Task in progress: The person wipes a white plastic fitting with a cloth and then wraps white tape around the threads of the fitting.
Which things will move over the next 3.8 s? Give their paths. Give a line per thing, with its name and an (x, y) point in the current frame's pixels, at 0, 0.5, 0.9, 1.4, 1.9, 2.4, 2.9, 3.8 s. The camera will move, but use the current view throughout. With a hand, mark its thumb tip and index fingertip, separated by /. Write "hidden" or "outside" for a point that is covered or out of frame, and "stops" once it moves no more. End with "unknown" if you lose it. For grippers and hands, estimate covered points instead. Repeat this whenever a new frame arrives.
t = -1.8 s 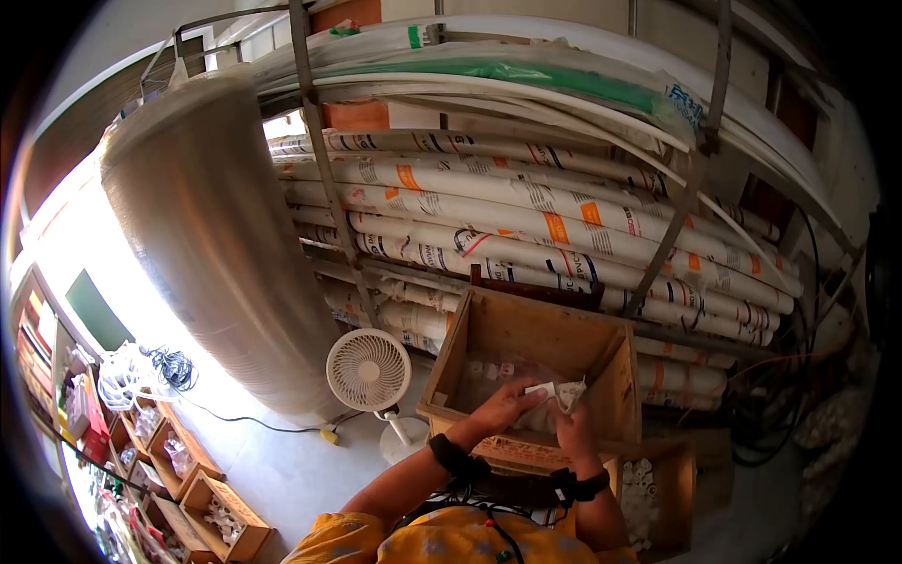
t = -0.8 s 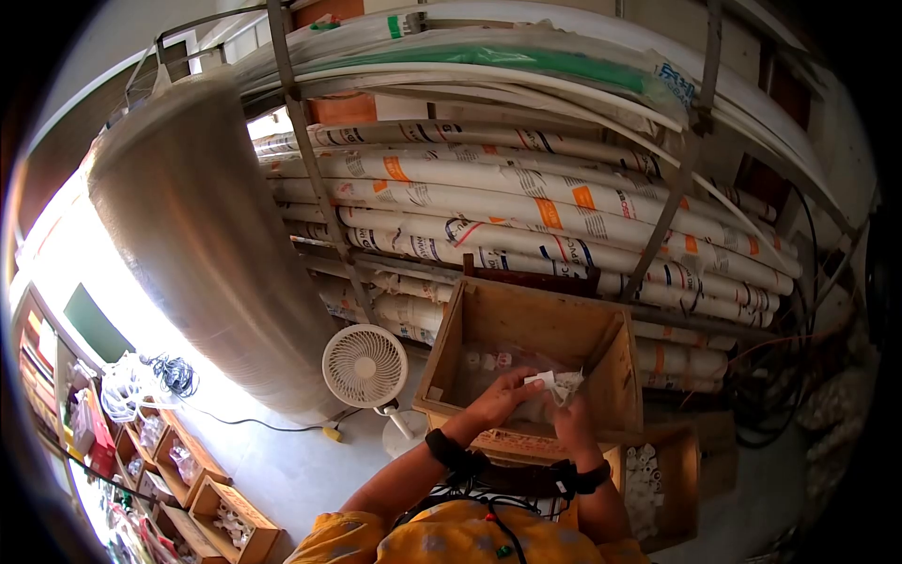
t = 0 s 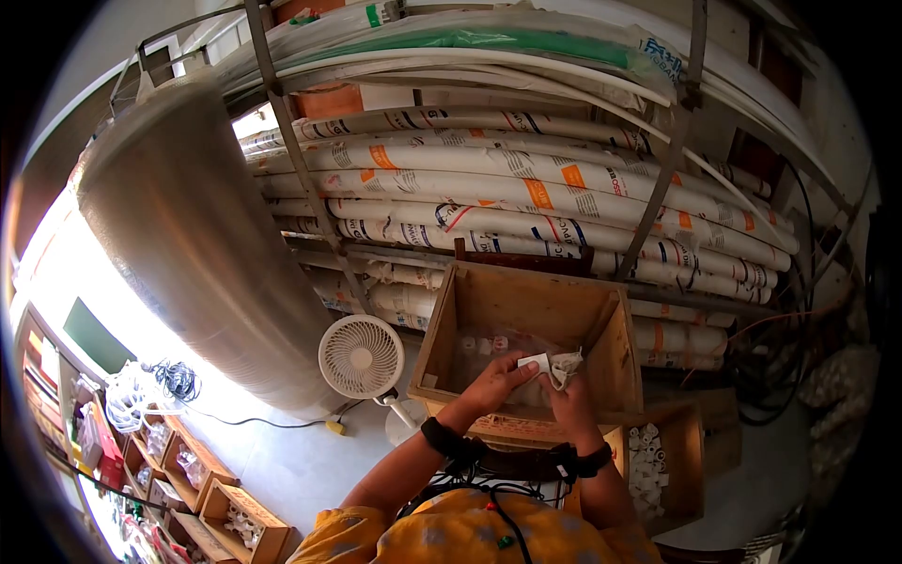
white plastic pipe fitting: (536, 364) (536, 363) (538, 363) (536, 368) (539, 383) (526, 352) (505, 333) (539, 365)
off-white wiping cloth: (565, 367) (564, 367) (574, 359) (563, 358) (563, 352) (555, 355) (516, 360) (568, 379)
left hand: (533, 364)/(543, 363) (532, 365)/(540, 364) (534, 367)/(543, 370) (526, 359)/(540, 362) (532, 376)/(548, 377) (512, 344)/(532, 344) (494, 335)/(516, 331) (545, 381)/(543, 356)
right hand: (539, 379)/(542, 371) (541, 377)/(542, 369) (546, 373)/(555, 358) (564, 359)/(557, 365) (562, 356)/(556, 368) (565, 356)/(557, 359) (559, 357)/(547, 359) (539, 382)/(547, 353)

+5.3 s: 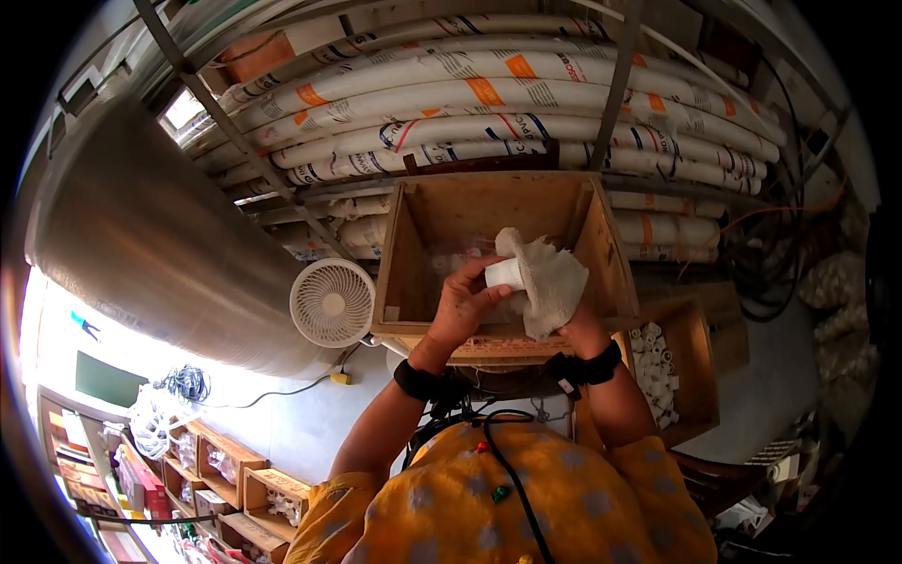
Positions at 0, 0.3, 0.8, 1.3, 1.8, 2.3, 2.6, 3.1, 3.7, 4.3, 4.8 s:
right hand: (511, 300)/(517, 257) (526, 283)/(526, 260) (511, 289)/(504, 253) (523, 287)/(522, 263) (510, 297)/(503, 268) (518, 270)/(517, 259) (521, 265)/(518, 255) (534, 266)/(523, 260) (525, 277)/(525, 259) (529, 277)/(530, 251) (521, 278)/(522, 257)

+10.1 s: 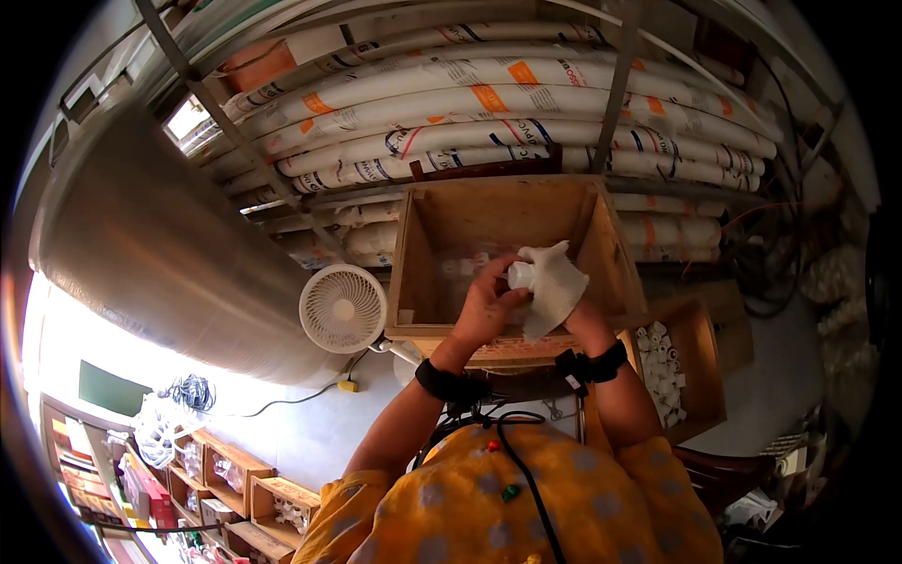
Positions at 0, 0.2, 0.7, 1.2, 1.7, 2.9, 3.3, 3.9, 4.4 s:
off-white wiping cloth: (554, 286) (552, 285) (551, 280) (519, 280) (544, 284) (527, 279) (525, 275) (524, 276) (518, 279)
right hand: (527, 283)/(531, 258) (530, 284)/(533, 258) (528, 281)/(534, 267) (503, 291)/(506, 284) (536, 281)/(526, 273) (519, 279)/(520, 270) (513, 280)/(518, 262) (510, 281)/(517, 265) (520, 271)/(523, 255)

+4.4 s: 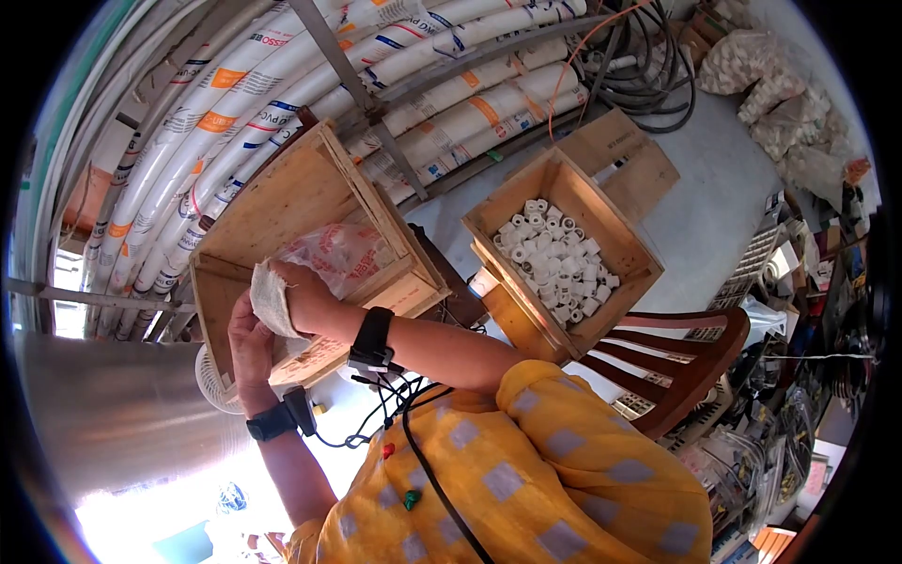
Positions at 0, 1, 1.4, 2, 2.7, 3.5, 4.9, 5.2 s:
off-white wiping cloth: (271, 299) (283, 297) (293, 291) stops
right hand: (263, 293)/(265, 272) (265, 291)/(259, 282) (268, 292)/(264, 275) (269, 299)/(265, 286) (272, 274)/(266, 271) (267, 271)/(265, 275) (267, 264)/(266, 270) (258, 294)/(261, 283)

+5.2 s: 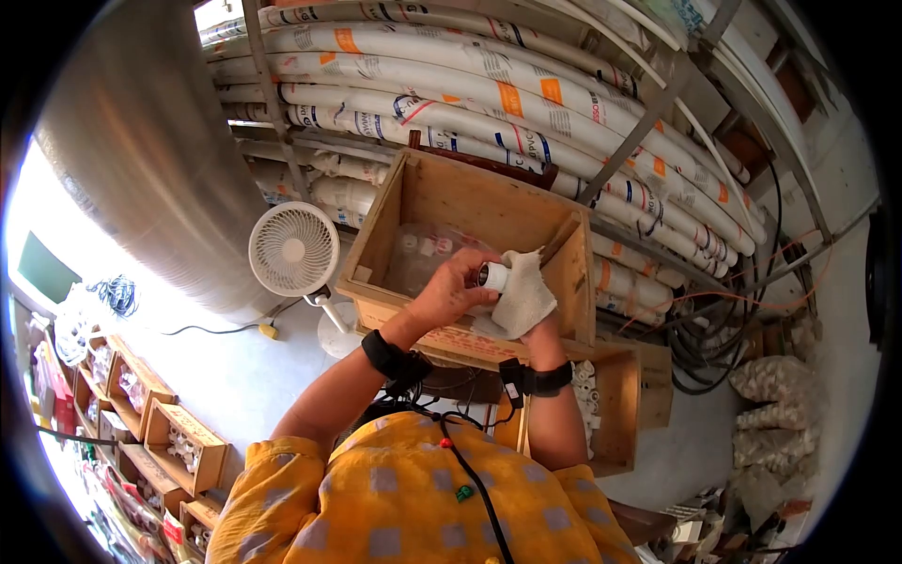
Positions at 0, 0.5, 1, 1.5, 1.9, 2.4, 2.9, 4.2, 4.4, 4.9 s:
right hand: (502, 269)/(501, 262) (530, 262)/(514, 264) (517, 269)/(507, 261) (512, 268)/(502, 263) (527, 262)/(511, 260) (530, 262)/(514, 262) (525, 264)/(513, 258) (511, 269)/(502, 264) (521, 266)/(508, 263) (515, 259)/(497, 265)

